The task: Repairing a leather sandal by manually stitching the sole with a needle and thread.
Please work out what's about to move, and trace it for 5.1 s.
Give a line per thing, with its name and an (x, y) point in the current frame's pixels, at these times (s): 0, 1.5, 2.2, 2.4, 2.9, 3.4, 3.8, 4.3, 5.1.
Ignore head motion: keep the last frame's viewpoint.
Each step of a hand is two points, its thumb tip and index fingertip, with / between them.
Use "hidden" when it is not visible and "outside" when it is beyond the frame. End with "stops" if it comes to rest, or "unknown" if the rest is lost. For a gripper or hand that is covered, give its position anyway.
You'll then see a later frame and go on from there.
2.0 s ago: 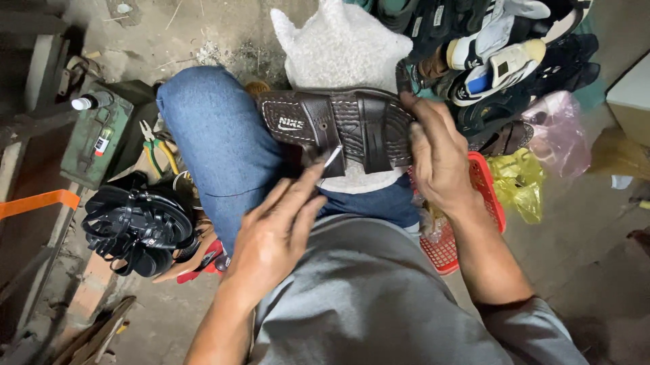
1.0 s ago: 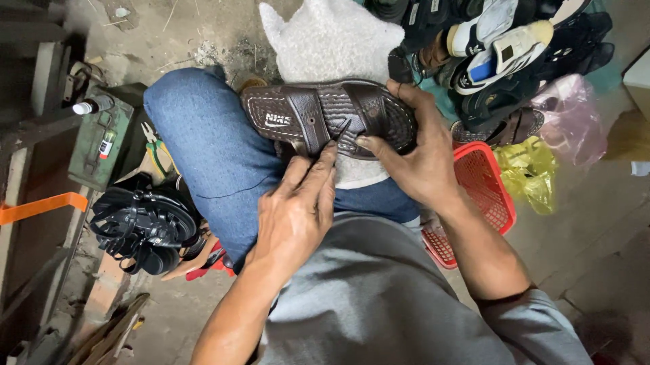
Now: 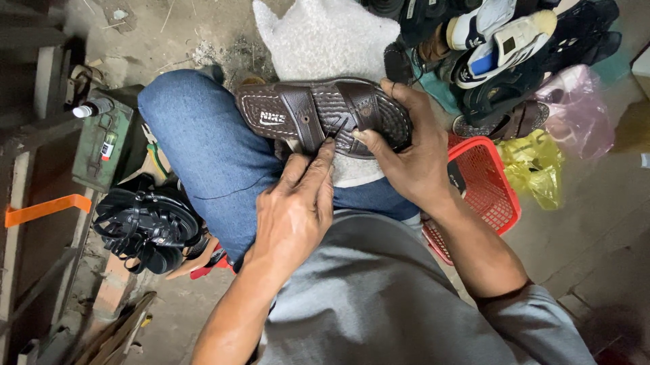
brown leather Nike sandal: (325, 118) (324, 116) (269, 143) (273, 140) (271, 135) (268, 133) (262, 136) stops
stitching awl needle: (333, 135) (319, 145) (239, 164) (242, 163) (246, 159) (245, 163) (204, 198) (228, 178) (226, 191)
thin dark sewing thread: hidden hidden (316, 128) (323, 119) (300, 139) (285, 128) (268, 152) (248, 181) (248, 184)
left hand: (328, 170)/(339, 145) (308, 162)/(330, 145) (243, 175)/(247, 179) (252, 171)/(242, 184) (262, 162)/(261, 160) (265, 158)/(252, 176) (213, 203)/(199, 220) (227, 184)/(221, 210) (227, 194)/(234, 203)
right hand: (359, 128)/(391, 86) (346, 152)/(351, 129) (349, 172)/(351, 142) (347, 117)/(347, 95) (322, 140)/(311, 142) (302, 140)/(279, 107) (307, 147)/(289, 134) (347, 208)/(329, 210) (237, 157)/(248, 163)

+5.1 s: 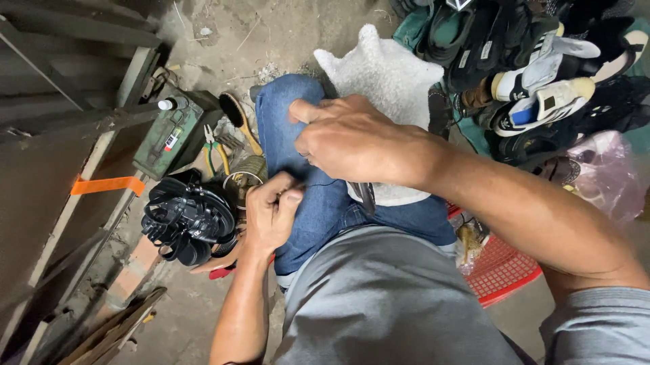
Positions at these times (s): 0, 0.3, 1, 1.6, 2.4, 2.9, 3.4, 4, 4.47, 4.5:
brown leather Nike sandal: (362, 193) (362, 193) (372, 140) (373, 133) (368, 145) (352, 146) (352, 146) (357, 145) (364, 145) (364, 145)
stitching awl needle: (297, 187) (302, 165) (357, 193) (372, 171) (301, 200) (210, 202) (313, 185) (335, 180) (342, 181) (343, 181)
left hand: (301, 188)/(298, 199) (315, 166)/(313, 160) (369, 191)/(356, 208) (358, 171)/(366, 170) (311, 208)/(310, 214) (228, 197)/(216, 178) (335, 179)/(333, 157) (346, 180)/(340, 153) (349, 181)/(359, 166) (351, 181)/(361, 166)
right hand: (317, 158)/(323, 165) (317, 154)/(321, 159) (413, 160)/(428, 180) (423, 152)/(437, 180) (387, 167)/(417, 182) (503, 128)/(509, 128) (375, 158)/(375, 154) (366, 185)/(375, 148) (389, 169)/(402, 170) (392, 170)/(405, 173)

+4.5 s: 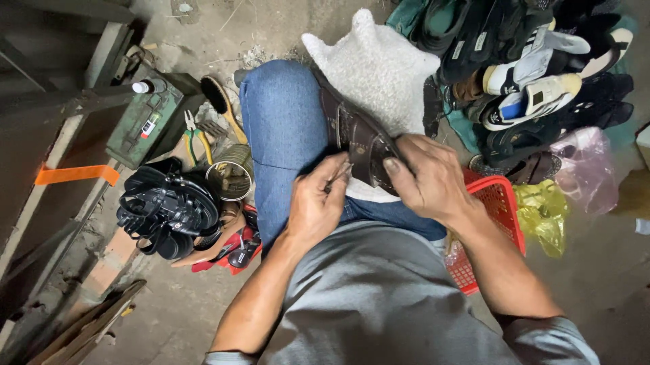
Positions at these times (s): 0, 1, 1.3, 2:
stitching awl needle: (337, 174) (349, 173) (350, 156) (366, 150)
left hand: (345, 174)/(356, 158) (326, 217)/(339, 177) (326, 197)/(339, 163) (346, 176)/(361, 153)
right hand: (388, 163)/(400, 167) (398, 173)/(397, 200) (413, 159)/(424, 183) (421, 153)/(432, 178)

